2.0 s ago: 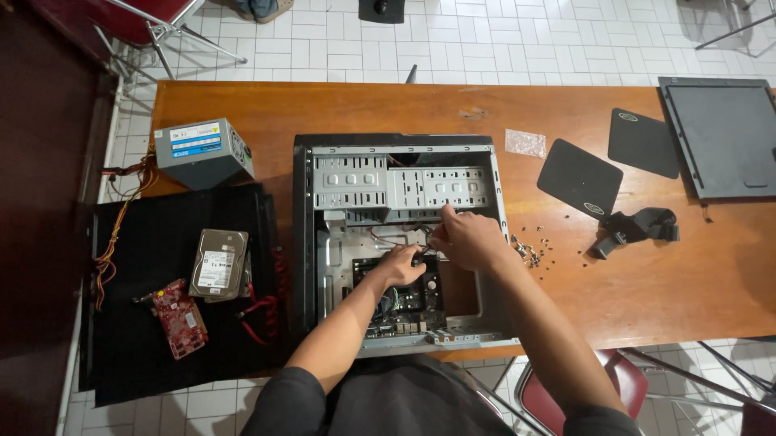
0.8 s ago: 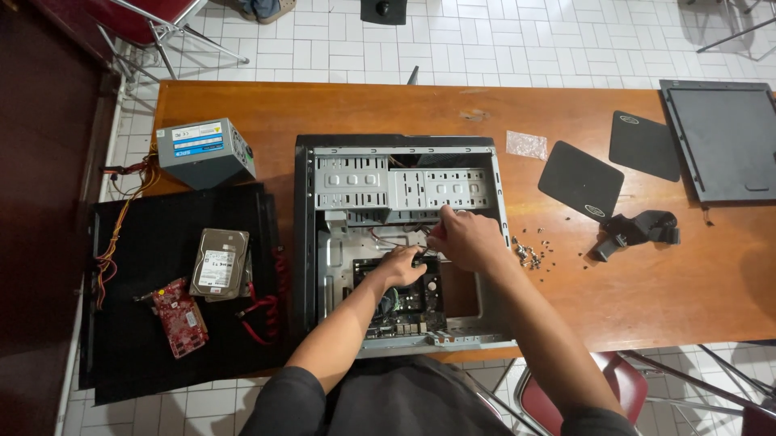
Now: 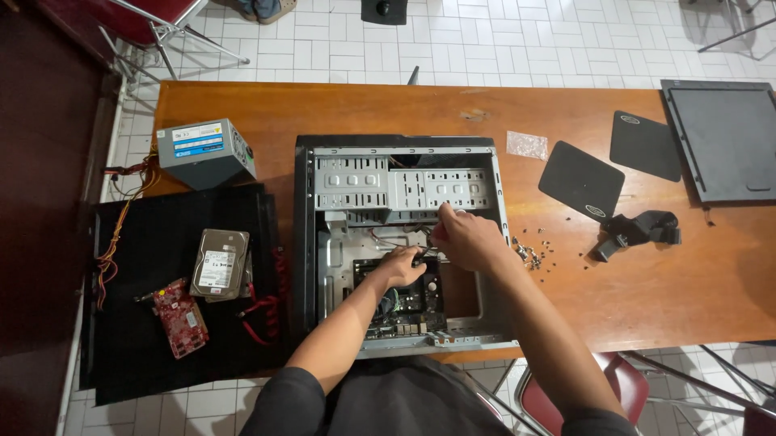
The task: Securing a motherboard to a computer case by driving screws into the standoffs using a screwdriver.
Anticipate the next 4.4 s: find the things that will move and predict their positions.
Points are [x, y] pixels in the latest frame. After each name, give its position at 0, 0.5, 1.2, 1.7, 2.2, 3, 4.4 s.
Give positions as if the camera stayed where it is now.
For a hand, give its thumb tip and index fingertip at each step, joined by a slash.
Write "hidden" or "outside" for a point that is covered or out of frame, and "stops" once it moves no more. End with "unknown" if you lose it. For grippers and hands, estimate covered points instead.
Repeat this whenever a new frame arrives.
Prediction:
right hand: [435, 244]/[443, 223] [434, 244]/[444, 221] [435, 243]/[443, 222] [435, 240]/[447, 221] [436, 238]/[447, 219] [438, 245]/[446, 227] [398, 245]/[400, 249]

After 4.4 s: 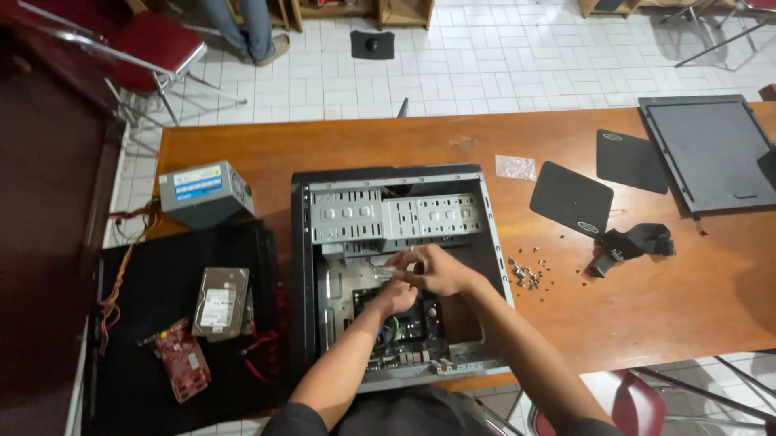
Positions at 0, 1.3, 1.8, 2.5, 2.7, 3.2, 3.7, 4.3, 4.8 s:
red and black screwdriver: [415, 271] [417, 278] [418, 278] [416, 266] [420, 270] [425, 270] [430, 270] [417, 277] [418, 274]
right hand: [393, 274]/[395, 277] [404, 258]/[410, 283] [415, 252]/[413, 274] [406, 254]/[399, 253] [416, 250]/[414, 264] [424, 249]/[426, 274] [435, 246]/[428, 270] [409, 259]/[394, 254] [414, 249]/[409, 269]

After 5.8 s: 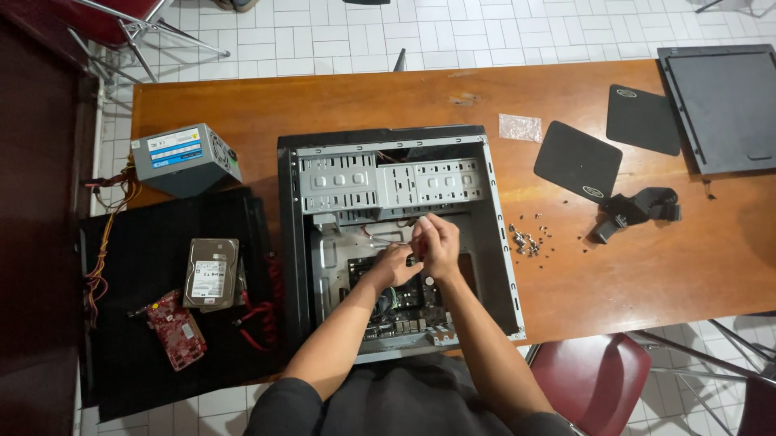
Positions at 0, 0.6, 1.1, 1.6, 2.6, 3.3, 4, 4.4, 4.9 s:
red and black screwdriver: [416, 251] [416, 251] [413, 251] [412, 247] [420, 247] [430, 248] [434, 245] [426, 247] [469, 238]
left hand: [427, 262]/[420, 252] [427, 260]/[420, 249] [420, 254]/[423, 256] [419, 254]/[422, 257] [419, 256]/[420, 256] [427, 262]/[420, 249] [425, 265]/[416, 250] [428, 266]/[420, 249] [383, 240]/[383, 244]
right hand: [423, 218]/[413, 241] [431, 215]/[416, 237] [413, 240]/[402, 240] [406, 235]/[414, 261] [419, 216]/[413, 254] [424, 219]/[423, 257] [426, 211]/[422, 252] [423, 215]/[415, 252] [467, 220]/[447, 249]

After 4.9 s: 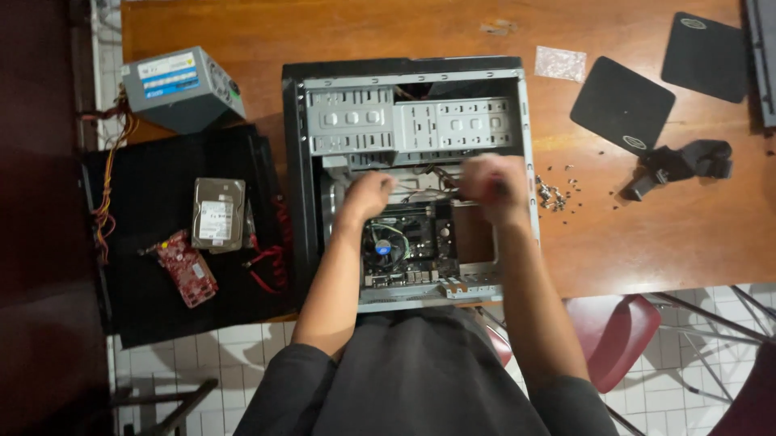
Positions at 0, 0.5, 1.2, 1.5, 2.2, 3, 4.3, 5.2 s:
red and black screwdriver: [495, 189] [639, 268] [563, 296] [535, 306] [540, 303] [534, 312] [566, 299] [615, 259]
left hand: [396, 188]/[396, 192] [392, 173]/[378, 190] [407, 172]/[396, 193] [415, 174]/[402, 198] [417, 174]/[406, 191] [379, 164]/[375, 167] [426, 193]/[404, 205] [414, 195]/[400, 200]
right hand: [495, 167]/[468, 200] [657, 277]/[705, 309] [546, 273]/[540, 293] [546, 272]/[531, 298] [538, 276]/[529, 273] [540, 278]/[530, 275] [565, 262]/[547, 271] [538, 221]/[550, 220]

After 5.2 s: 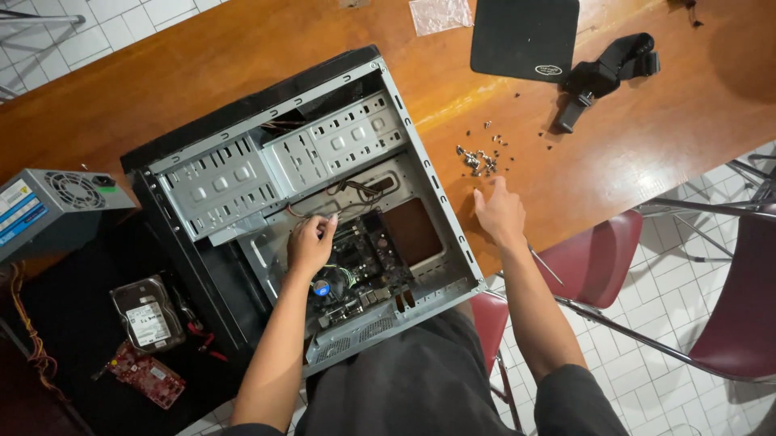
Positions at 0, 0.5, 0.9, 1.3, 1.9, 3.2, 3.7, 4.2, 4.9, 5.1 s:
right hand: [476, 193]/[489, 186] [473, 173]/[480, 173] [474, 170]/[479, 171] [474, 169]/[477, 169] [490, 168]/[493, 170] [474, 197]/[479, 201] [476, 193]/[482, 200] [507, 174]/[517, 176] [499, 188]/[510, 184] [503, 186]/[505, 186]

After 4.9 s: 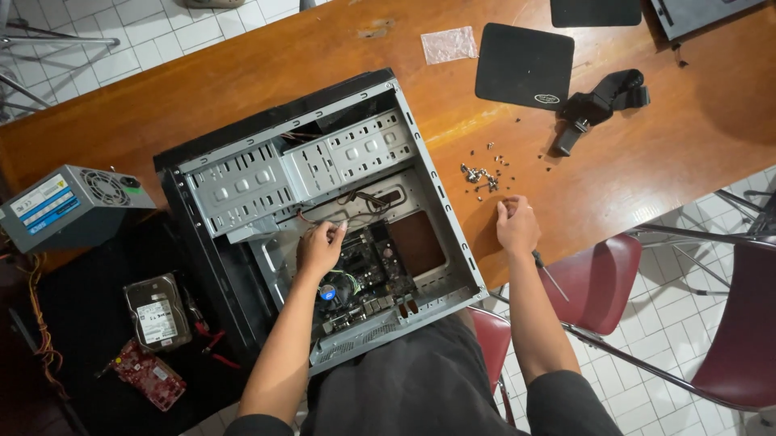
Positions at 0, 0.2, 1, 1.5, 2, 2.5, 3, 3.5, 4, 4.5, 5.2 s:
small metal screw: hidden hidden hidden hidden hidden hidden [475, 179] [494, 193] [470, 274] [406, 293] [399, 268]
left hand: [346, 228]/[337, 234] [346, 228]/[337, 234] [347, 228]/[337, 234] [346, 229]/[337, 234] [347, 230]/[337, 235] [347, 229]/[337, 235] [347, 228]/[337, 234] [348, 234]/[336, 237] [396, 276]/[389, 266] [415, 302]/[413, 293] [397, 271]/[401, 269]
right hand: [500, 205]/[511, 201] [504, 203]/[507, 203] [504, 196]/[506, 204] [495, 191]/[502, 188] [468, 199]/[476, 185] [468, 195]/[475, 184] [473, 184]/[476, 185] [492, 196]/[497, 201] [460, 274]/[466, 274] [395, 302]/[405, 317] [409, 296]/[418, 291]

